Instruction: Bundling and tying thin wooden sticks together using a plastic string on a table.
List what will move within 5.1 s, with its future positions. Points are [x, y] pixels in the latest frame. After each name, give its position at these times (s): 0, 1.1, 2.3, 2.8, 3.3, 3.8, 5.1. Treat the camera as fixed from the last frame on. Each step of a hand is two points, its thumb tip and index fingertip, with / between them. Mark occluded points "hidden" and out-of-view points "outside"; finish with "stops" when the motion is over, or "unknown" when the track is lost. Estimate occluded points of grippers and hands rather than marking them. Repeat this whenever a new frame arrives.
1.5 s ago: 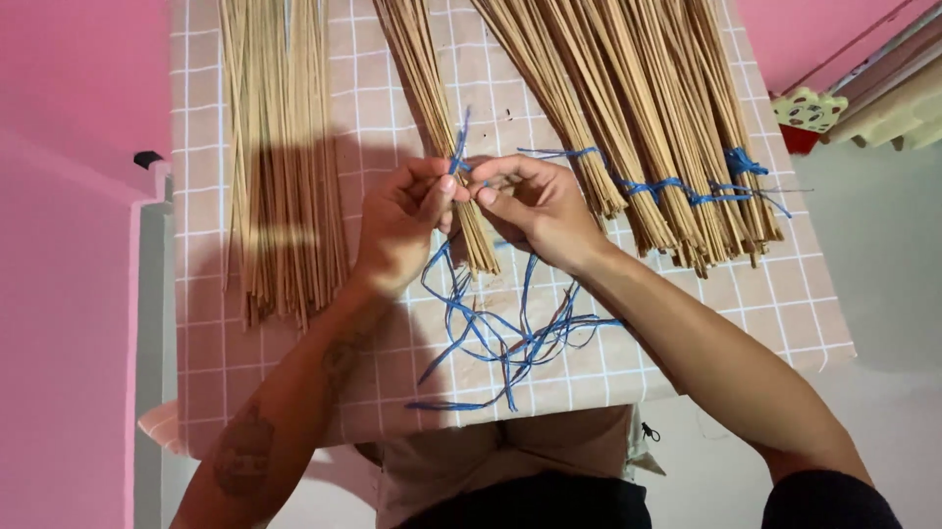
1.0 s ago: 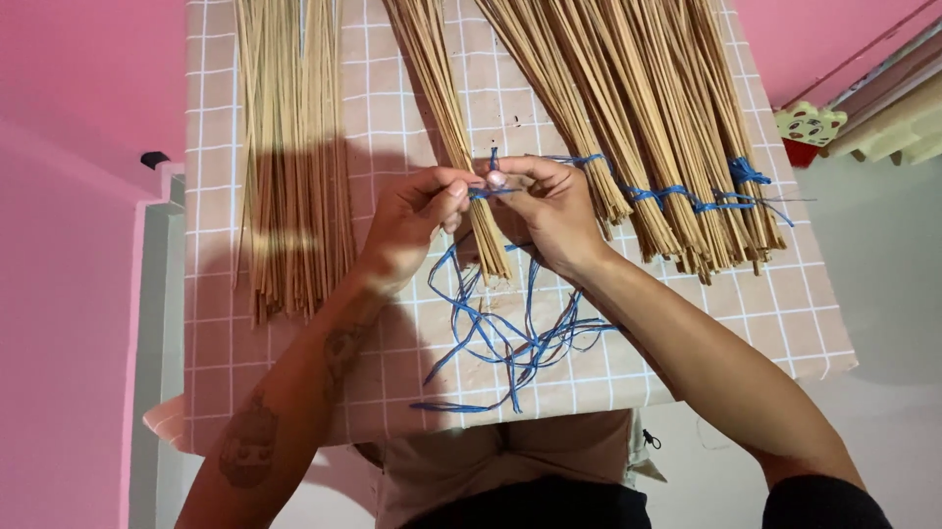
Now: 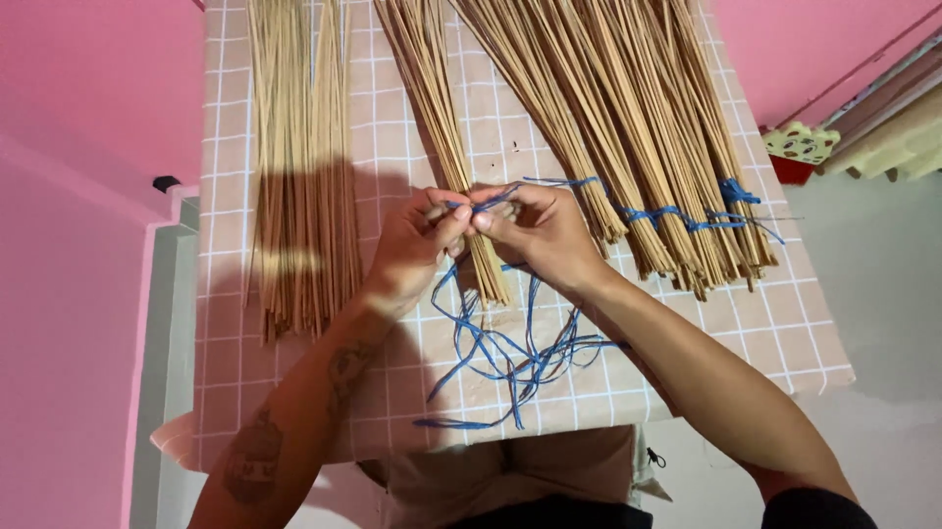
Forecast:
bundle of thin wooden sticks: [447, 143] [461, 159] [451, 166] [455, 160] [450, 153] [445, 156] [414, 128]
short blue plastic string: [474, 209] [479, 228] [475, 229] [476, 216] [469, 214] [466, 218] [421, 230]
left hand: [468, 210]/[470, 203] [466, 220]/[480, 213] [475, 217]/[477, 205] [469, 208]/[474, 198] [438, 206]/[438, 199] [433, 193]/[430, 201] [372, 189]/[370, 179]
right hand: [470, 219]/[469, 195] [484, 221]/[469, 218] [483, 233]/[479, 239] [488, 214]/[475, 213] [518, 221]/[513, 232] [510, 205]/[508, 208] [414, 243]/[451, 187]

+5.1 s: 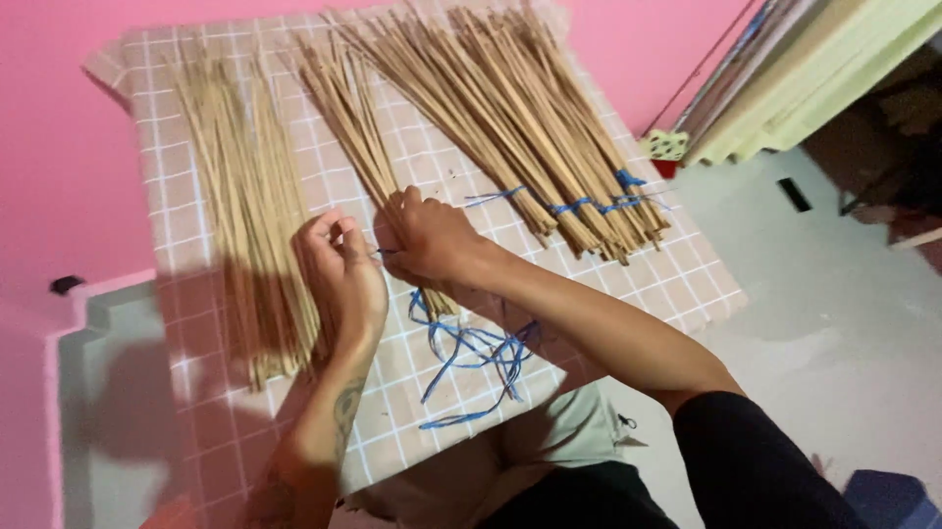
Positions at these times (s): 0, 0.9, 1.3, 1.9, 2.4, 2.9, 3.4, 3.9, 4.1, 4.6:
bundle of thin wooden sticks: [374, 165] [409, 147] [451, 138] [473, 147] stops
short blue plastic string: [391, 253] [462, 213] [489, 199] [484, 196] [504, 195] stops
long blue plastic string: [474, 416] [474, 416] [474, 416] [474, 416] [493, 426] [523, 389] [523, 389] [522, 393] [543, 401] [616, 337]
left hand: [342, 224]/[335, 218] [457, 291]/[456, 274] [459, 287]/[456, 266] [425, 251]/[432, 234] [206, 203]/[220, 218] [241, 244]/[220, 242] [229, 236]/[199, 230] [247, 238]/[215, 233] [245, 239]/[213, 232] [239, 246]/[206, 237]
right hand: [388, 264]/[412, 211] [457, 215]/[472, 181] [500, 205]/[498, 178] [509, 197]/[494, 163] [459, 332]/[454, 282] [277, 230]/[304, 217] [488, 417]/[467, 406] [523, 421]/[530, 450] [566, 436]/[583, 452] [635, 303]/[641, 290]

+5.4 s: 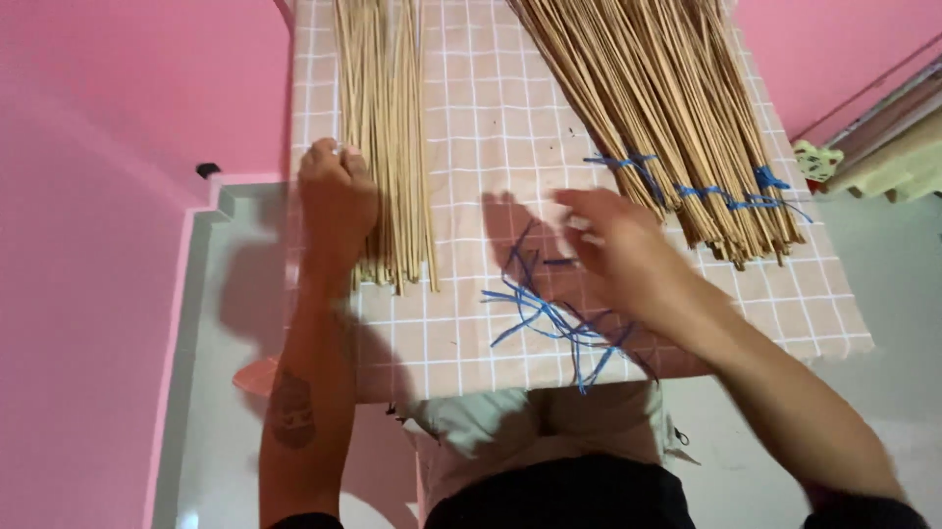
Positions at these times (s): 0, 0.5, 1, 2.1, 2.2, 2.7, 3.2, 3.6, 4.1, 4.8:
handful of pale wooden sticks: hidden [393, 149] [384, 144] [431, 114] [437, 100] [434, 77] [400, 128] [394, 147] stops
small bunch of pale wooden sticks: hidden hidden hidden hidden hidden hidden hidden hidden [403, 126] [448, 91]
left hand: [348, 155]/[337, 146] [349, 163]/[328, 144] [364, 177]/[333, 143] [366, 153]/[341, 139] [364, 153]/[341, 139] [340, 135]/[342, 132] [319, 137]/[331, 125] [349, 165]/[335, 150] [354, 160]/[341, 148] [351, 155]/[336, 139]
right hand: [569, 246]/[546, 195] [368, 128]/[401, 118] [360, 135]/[379, 125] [421, 60]/[413, 95] [421, 28]/[429, 41] [404, 93]/[416, 77] [371, 134]/[417, 93] [378, 135]/[395, 131] [394, 130]/[405, 128] [446, 100]/[442, 112]

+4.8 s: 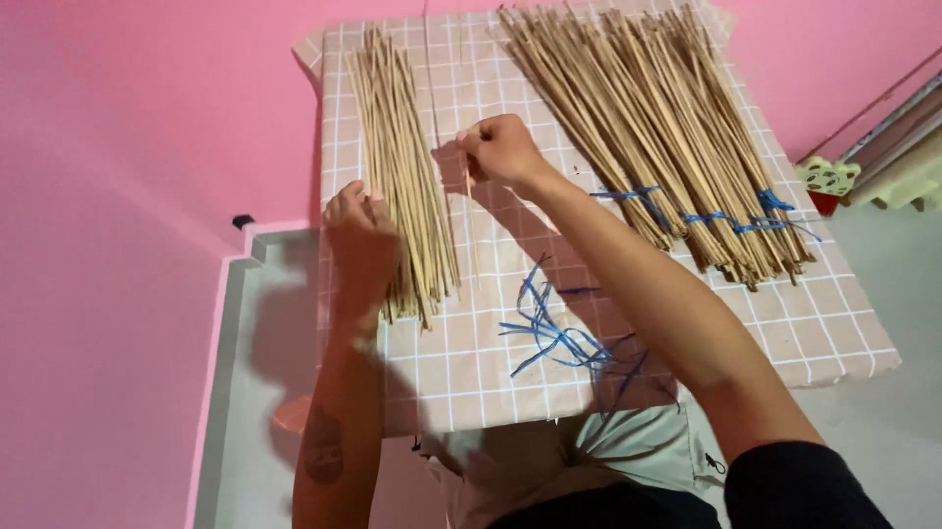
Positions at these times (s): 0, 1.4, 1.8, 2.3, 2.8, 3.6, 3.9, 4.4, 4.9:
small bunch of pale wooden sticks: [464, 135] [560, 167] [571, 163] [585, 160] [560, 157] [537, 147] [543, 142] stops
left hand: [379, 197]/[366, 184] [553, 190]/[549, 181] [568, 192]/[561, 178] [587, 202]/[584, 168] [564, 183]/[554, 152] [536, 163]/[521, 139] [434, 181]/[421, 183] [418, 203]/[418, 206] [517, 168]/[519, 166]
right hand: [463, 143]/[459, 154] [565, 185]/[556, 182] [574, 173]/[566, 179] [585, 158]/[582, 159] [584, 160]/[574, 168] [555, 227]/[545, 215] stops

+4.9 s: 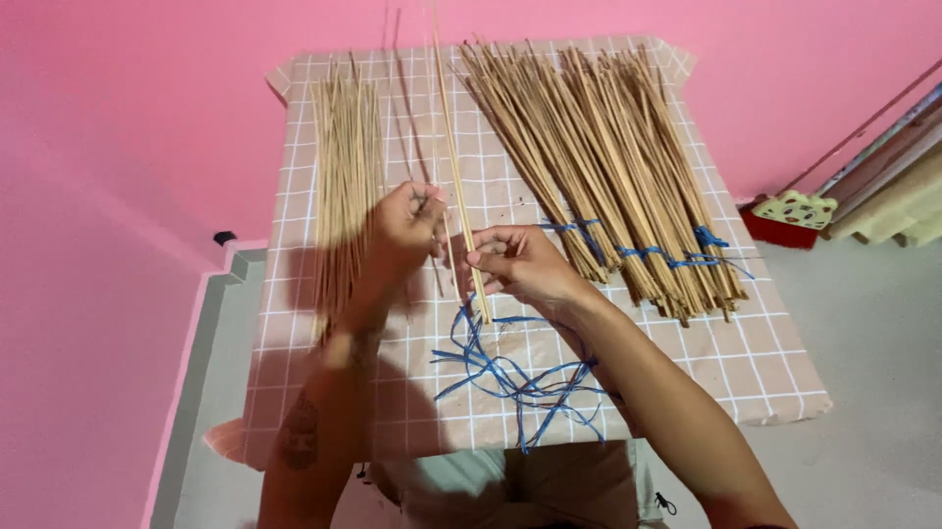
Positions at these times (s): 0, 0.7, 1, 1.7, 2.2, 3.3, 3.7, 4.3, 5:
small bunch of pale wooden sticks: [455, 173] [457, 156] [437, 146] [448, 134] [444, 144] [476, 156] [476, 160] [473, 170] [487, 152]
left hand: [439, 201]/[443, 199] [467, 205]/[467, 201] [447, 194]/[449, 188] [470, 195]/[471, 204] [462, 193]/[463, 202] [478, 204]/[476, 200] [491, 209]/[478, 202] [376, 173]/[364, 156] [347, 240]/[317, 238]
right hand: [465, 257]/[462, 247] [468, 251]/[463, 245] [460, 277]/[449, 269] [468, 271]/[456, 265] [464, 293]/[448, 271] [472, 256]/[467, 249] [473, 258]/[468, 253] [469, 261]/[471, 274] [478, 246]/[471, 244]

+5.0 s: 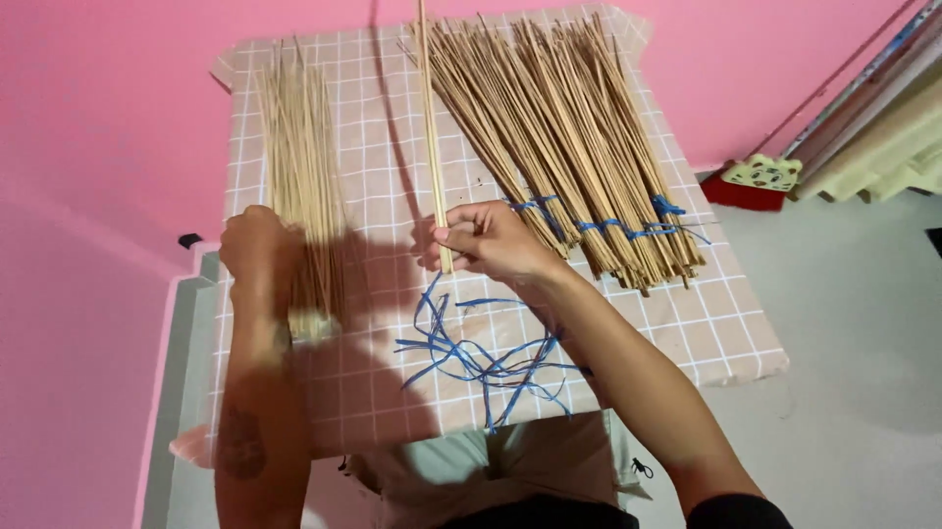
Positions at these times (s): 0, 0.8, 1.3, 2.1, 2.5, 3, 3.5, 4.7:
small bunch of pale wooden sticks: [431, 135] [422, 145] [405, 160] [382, 181] [397, 174] [396, 175] [400, 177] [421, 155]
left hand: [304, 236]/[273, 236] [295, 227]/[288, 231] [358, 182]/[349, 170] [371, 177]/[363, 151] [401, 190]/[393, 167] [399, 188]/[395, 169] [400, 199]/[393, 173] [331, 212]/[304, 212]
right hand: [430, 234]/[424, 232] [431, 241]/[425, 239] [418, 253]/[413, 248] [409, 275]/[405, 278] [412, 266]/[408, 255] [420, 265]/[411, 255] [430, 270]/[414, 267] [427, 243]/[415, 242]

